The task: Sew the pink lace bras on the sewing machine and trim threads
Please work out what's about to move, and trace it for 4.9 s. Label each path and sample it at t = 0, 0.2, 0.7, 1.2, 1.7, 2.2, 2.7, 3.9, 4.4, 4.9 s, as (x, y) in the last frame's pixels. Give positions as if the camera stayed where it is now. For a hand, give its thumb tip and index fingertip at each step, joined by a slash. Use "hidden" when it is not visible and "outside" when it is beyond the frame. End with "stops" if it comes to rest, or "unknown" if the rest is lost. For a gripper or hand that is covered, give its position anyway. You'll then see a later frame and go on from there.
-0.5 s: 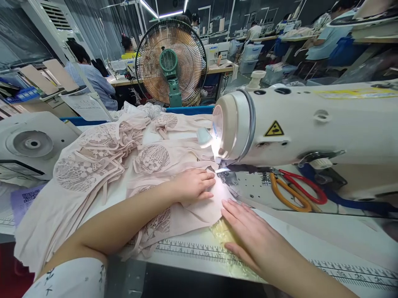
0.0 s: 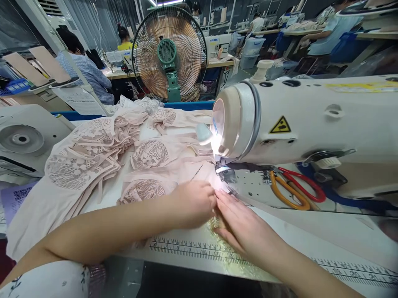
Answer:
pink lace bra: (167, 180) (167, 180) (164, 171) (161, 167) (165, 162) (174, 159) (170, 144) stops
pink lace bra: (61, 182) (61, 182) (61, 182) (61, 182) (61, 182) (61, 182) (72, 187) outside (186, 236) (165, 216)
right hand: (217, 225)/(213, 199) (220, 224)/(216, 200) (212, 213)/(214, 193) (212, 214)/(212, 194) (212, 215)/(212, 196) (213, 218)/(213, 197) (215, 218)/(215, 197) unknown

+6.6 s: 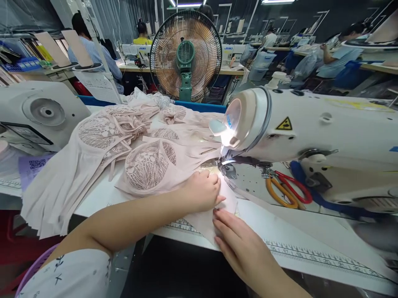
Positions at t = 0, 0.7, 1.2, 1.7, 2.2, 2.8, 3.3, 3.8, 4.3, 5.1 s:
pink lace bra: (168, 174) (166, 172) (166, 170) (167, 169) (168, 166) (169, 164) (170, 164) (170, 161) (170, 159) (171, 172)
left hand: (225, 199)/(217, 183) (224, 189)/(217, 176) (221, 188)/(217, 173) (219, 187)/(217, 172) (206, 184)/(203, 185) (202, 181)/(200, 184) (213, 202)/(217, 187) (210, 194)/(215, 178) (207, 184)/(211, 168) (132, 195)/(144, 172)
right hand: (220, 235)/(211, 222) (218, 223)/(209, 213) (216, 223)/(208, 213) (215, 220)/(208, 210) (220, 222)/(211, 213) (208, 235)/(200, 218) (204, 247)/(195, 225) (206, 241)/(197, 223) (206, 239)/(198, 222) unknown

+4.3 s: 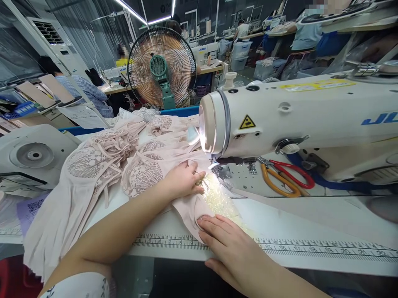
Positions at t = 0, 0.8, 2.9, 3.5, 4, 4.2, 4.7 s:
pink lace bra: (160, 175) (162, 188) (154, 183) (156, 184) (157, 184) stops
left hand: (203, 191)/(204, 173) (126, 222)/(135, 195) (195, 188)/(201, 188) (197, 206)/(210, 200) (204, 194)/(201, 197) (205, 191)/(204, 191) (207, 189)/(208, 183)

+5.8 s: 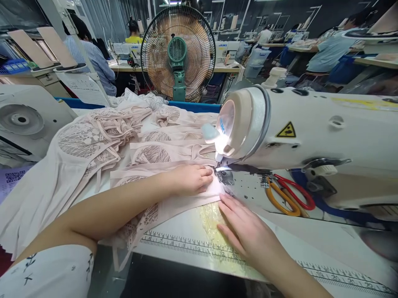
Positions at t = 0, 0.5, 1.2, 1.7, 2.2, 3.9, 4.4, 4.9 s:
pink lace bra: (160, 172) (160, 172) (159, 166) (163, 162) (172, 148) (178, 135) stops
pink lace bra: (70, 151) (70, 151) (70, 151) (70, 151) (70, 151) (71, 157) (125, 259) (179, 228)
left hand: (206, 189)/(212, 178) (209, 202)/(211, 202) (206, 183)/(207, 183) (153, 213)/(158, 188) (157, 185)/(159, 173) (46, 130)/(50, 131) unknown
right hand: (220, 222)/(218, 202) (217, 215)/(214, 196) (220, 215)/(214, 198) (218, 217)/(213, 199) (216, 221)/(213, 203) (215, 218)/(211, 201) (215, 277)/(220, 213) (231, 231)/(234, 240)

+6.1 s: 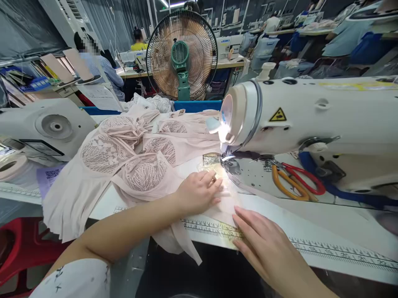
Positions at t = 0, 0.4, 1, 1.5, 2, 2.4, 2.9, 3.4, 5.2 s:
pink lace bra: (162, 178) (162, 176) (164, 174) (166, 173) (167, 173) (167, 171) (168, 170) (167, 169) (169, 180)
left hand: (220, 203)/(219, 185) (226, 203)/(218, 184) (226, 189)/(218, 173) (223, 185)/(221, 172) (222, 185)/(221, 171) (217, 185)/(214, 188) (210, 181)/(211, 184) (207, 178)/(212, 180) (149, 164)/(143, 170)
right hand: (236, 237)/(231, 218) (231, 249)/(226, 225) (225, 225)/(223, 205) (224, 219)/(224, 199) (220, 221)/(221, 201) (217, 213)/(218, 194) (222, 214)/(220, 196) (222, 214)/(221, 199) (274, 193)/(265, 205)

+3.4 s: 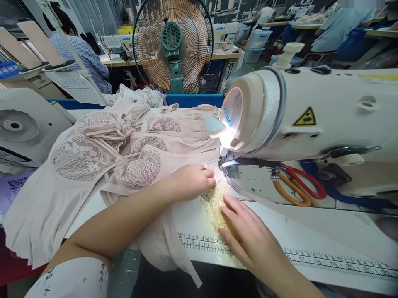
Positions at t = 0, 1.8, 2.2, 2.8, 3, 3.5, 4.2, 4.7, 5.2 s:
pink lace bra: (159, 174) (159, 186) (161, 189) (166, 184) (163, 180) (165, 178) (164, 179) (166, 175) (166, 170)
left hand: (203, 184)/(209, 185) (136, 170)/(129, 177) (189, 168)/(198, 157) unknown
right hand: (222, 228)/(220, 209) (285, 210)/(271, 219) (188, 225)/(184, 205) (204, 220)/(194, 196) (206, 218)/(199, 196) (228, 227)/(223, 203) (228, 228)/(224, 202) stops

